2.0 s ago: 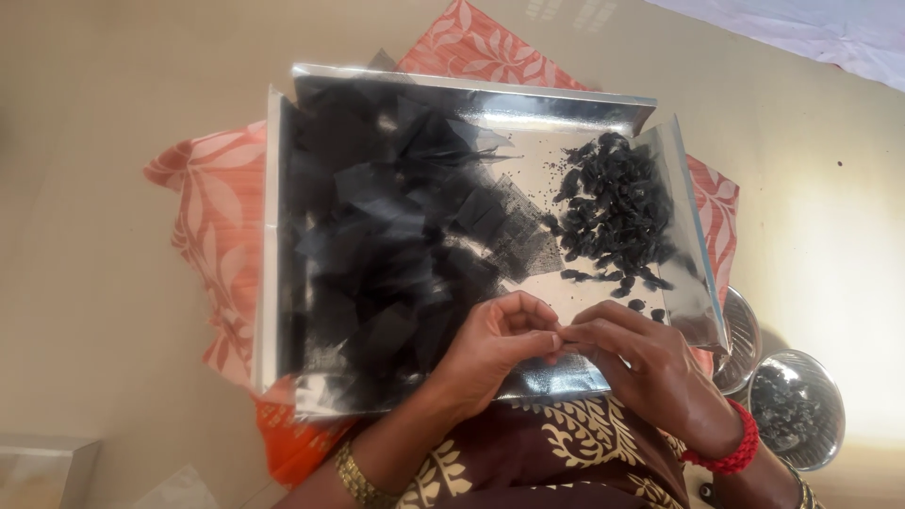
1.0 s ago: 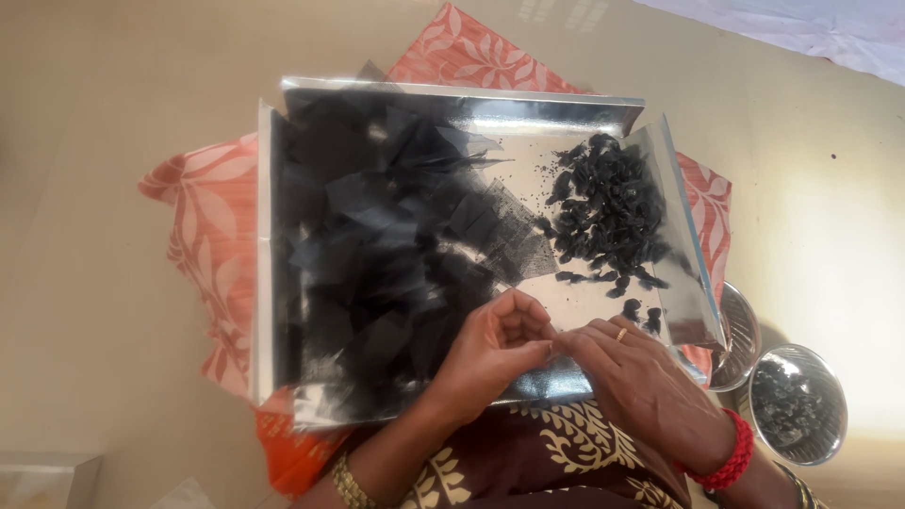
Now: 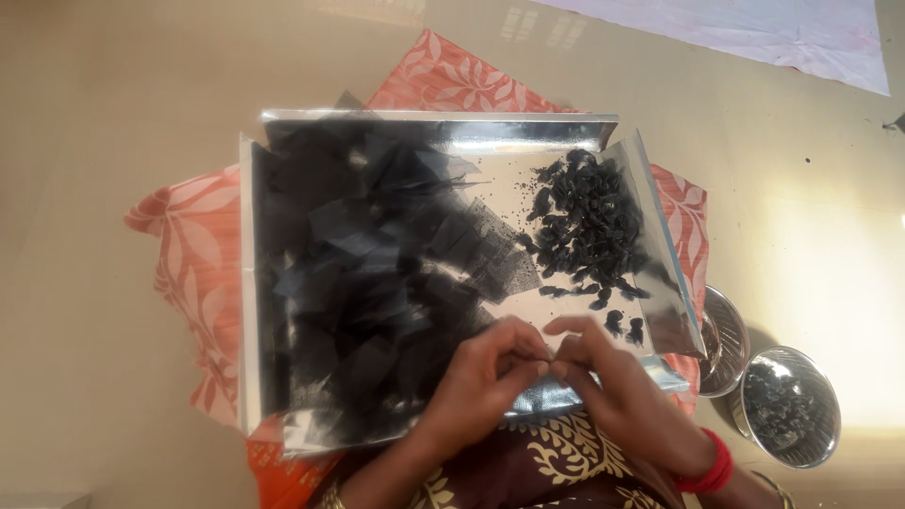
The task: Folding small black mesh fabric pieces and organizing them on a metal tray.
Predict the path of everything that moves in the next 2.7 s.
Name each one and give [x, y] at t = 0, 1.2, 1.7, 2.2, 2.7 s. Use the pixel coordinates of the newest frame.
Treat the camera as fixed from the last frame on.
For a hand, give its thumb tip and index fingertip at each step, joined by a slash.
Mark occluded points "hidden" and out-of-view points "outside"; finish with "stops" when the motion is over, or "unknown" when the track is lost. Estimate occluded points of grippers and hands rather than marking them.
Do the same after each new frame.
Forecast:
shiny tray of black mesh pieces: [458, 276] [458, 277] [468, 273] [481, 266] [619, 219]
left hand: [545, 370]/[542, 358] [523, 355]/[527, 345] [231, 285]/[201, 267] [250, 270]/[276, 262] [397, 214]/[391, 180]
right hand: [566, 373]/[549, 337] [635, 263]/[658, 260] [642, 276]/[647, 284] [646, 301]/[651, 279] [735, 331]/[730, 310]

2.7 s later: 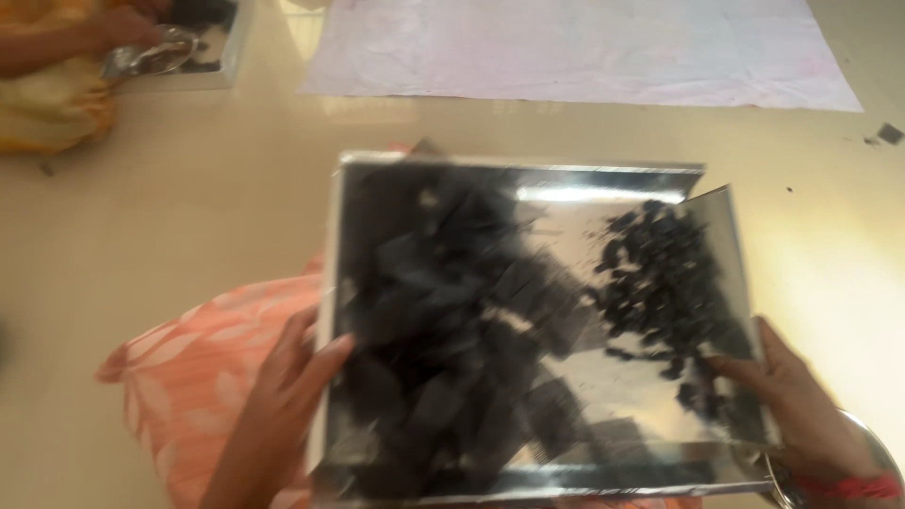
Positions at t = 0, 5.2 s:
shiny tray of black mesh pieces: [534, 322] [716, 255]
right hand: [710, 383]/[703, 360] [663, 346]/[667, 318]

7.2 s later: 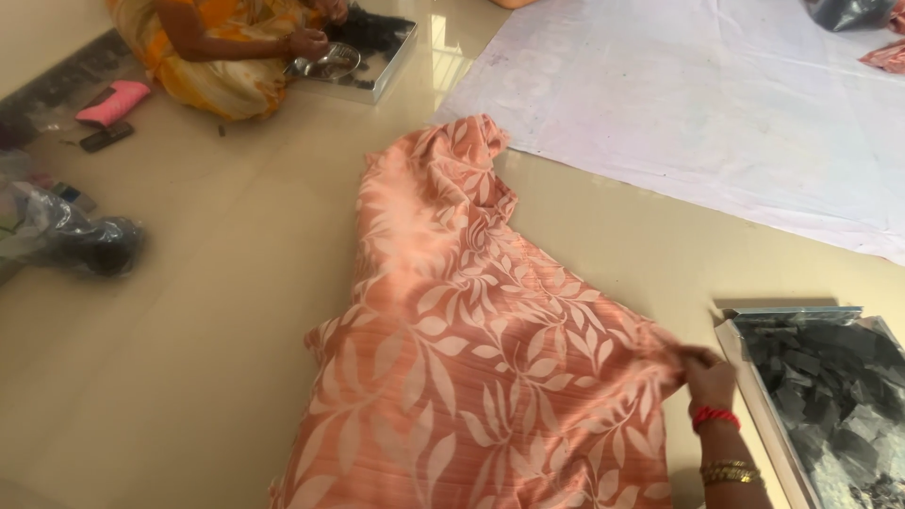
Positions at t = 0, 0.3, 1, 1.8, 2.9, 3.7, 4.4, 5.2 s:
shiny tray of black mesh pieces: [846, 417] [846, 417] [846, 417] [846, 417] [810, 335] [648, 327] [653, 347] [637, 286]
peach leaf-print cloth: [474, 353] [456, 343] [456, 326] [433, 305] [421, 311] stops
right hand: [689, 356]/[685, 346] [623, 382]/[619, 370] [604, 350]/[605, 341] [601, 361]/[591, 355] [833, 447]/[832, 457] [698, 429]/[697, 432] [739, 384]/[746, 389] [752, 309]/[761, 312]

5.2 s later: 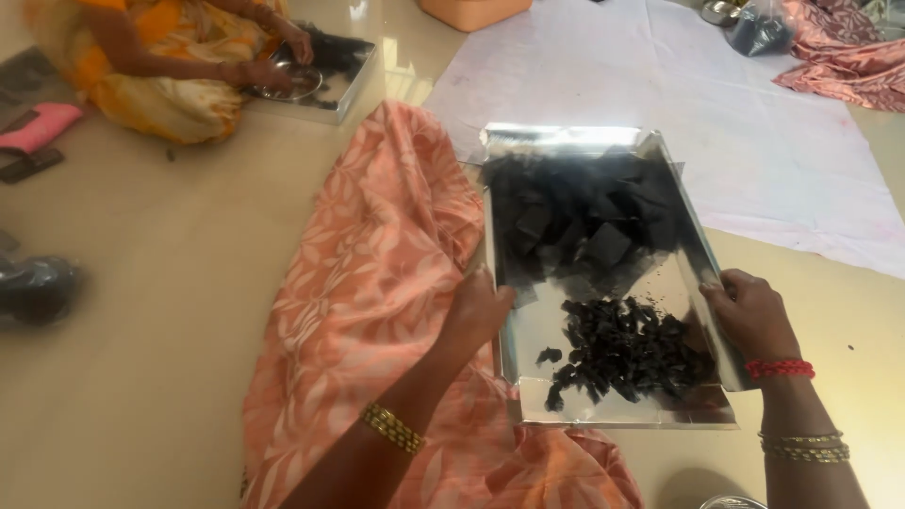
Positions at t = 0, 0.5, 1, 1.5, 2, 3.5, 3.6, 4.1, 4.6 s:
shiny tray of black mesh pieces: [601, 269] [467, 347] [427, 395] [419, 394] [401, 381] stops
steel bowl with brown contents: [733, 503] [733, 503] [733, 503] [733, 503] [733, 503] [601, 401] [585, 398] [570, 383] [570, 383]
small black mesh piece: hidden hidden hidden hidden [381, 433] [434, 472] [435, 468] [452, 469] [459, 466]
left hand: [507, 291]/[493, 283] [368, 441]/[343, 426] outside [366, 470]/[353, 479] [380, 452]/[373, 451] [425, 462]/[441, 446] [430, 462]/[445, 444] [444, 457]/[454, 440] [449, 455]/[463, 442]
right hand: [705, 286]/[712, 289] [583, 350]/[590, 345] [535, 383]/[548, 377] [527, 382]/[527, 355] [504, 425]/[495, 414] [647, 413]/[649, 417] [633, 407]/[635, 409] [586, 399]/[583, 388] [575, 420]/[563, 414]

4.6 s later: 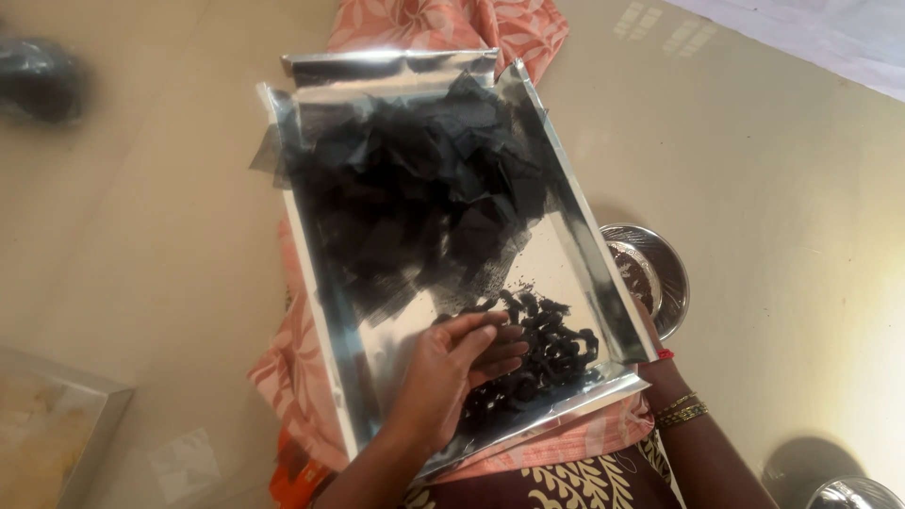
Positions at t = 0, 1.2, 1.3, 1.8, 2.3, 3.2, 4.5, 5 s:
small black mesh piece: [498, 344] [504, 352] [505, 350] [505, 351] [511, 354] [513, 350] [510, 359] [514, 350]
left hand: [488, 331]/[505, 320] [502, 342]/[521, 330] [504, 344]/[522, 331] [505, 345]/[524, 331] [506, 347]/[523, 334] [503, 349]/[521, 335] [502, 356]/[516, 347] [498, 349]/[514, 346]
right hand: [620, 306]/[607, 297] [531, 346]/[519, 337] [532, 346]/[519, 335] [531, 348]/[519, 332] [562, 339]/[545, 329] [537, 344]/[522, 322] [523, 364]/[520, 352] [536, 356]/[528, 338]

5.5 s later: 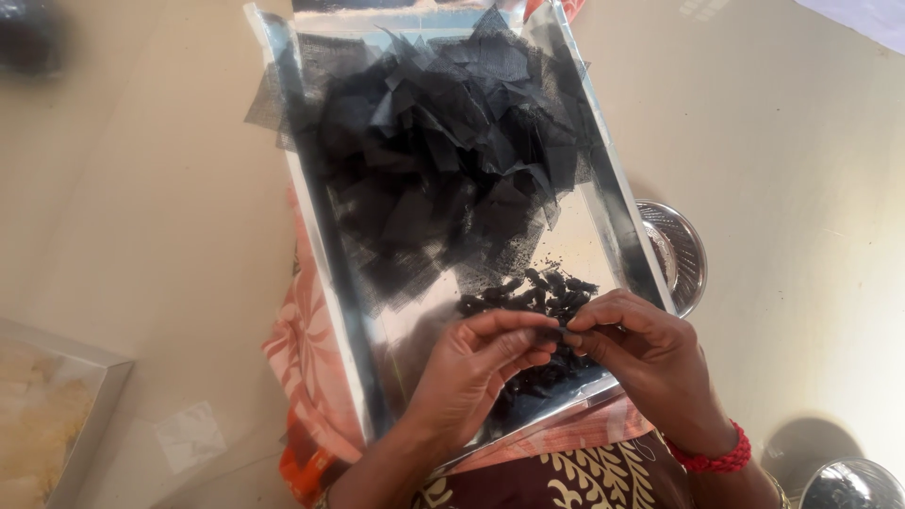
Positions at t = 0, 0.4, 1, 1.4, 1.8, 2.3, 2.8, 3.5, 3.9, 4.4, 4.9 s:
steel bowl with brown contents: [667, 260] [667, 260] [667, 260] [673, 266] [743, 303] [797, 353] [835, 357] outside stops
small black mesh piece: [556, 335] [558, 345] [553, 348] [547, 349] [561, 353] [621, 398] [645, 408] [651, 403] [681, 394] [684, 374] [660, 347]
left hand: [525, 334]/[539, 321] [542, 345]/[549, 330] [548, 348]/[553, 338] [545, 351]/[547, 342] [558, 355]/[562, 349] [617, 399]/[621, 390] [641, 411]/[647, 400] [647, 403]/[656, 394] [674, 392]/[684, 387] [673, 373]/[683, 364] [657, 348]/[664, 342]
right hand: [581, 342]/[573, 327] [574, 348]/[565, 337] [604, 349]/[588, 329] [682, 295]/[706, 292] [753, 348]/[759, 344] [791, 399]/[797, 398] [830, 413]/[813, 409] [783, 477]/[776, 471] [769, 491]/[767, 485] outside/[759, 503] outside/[765, 508]

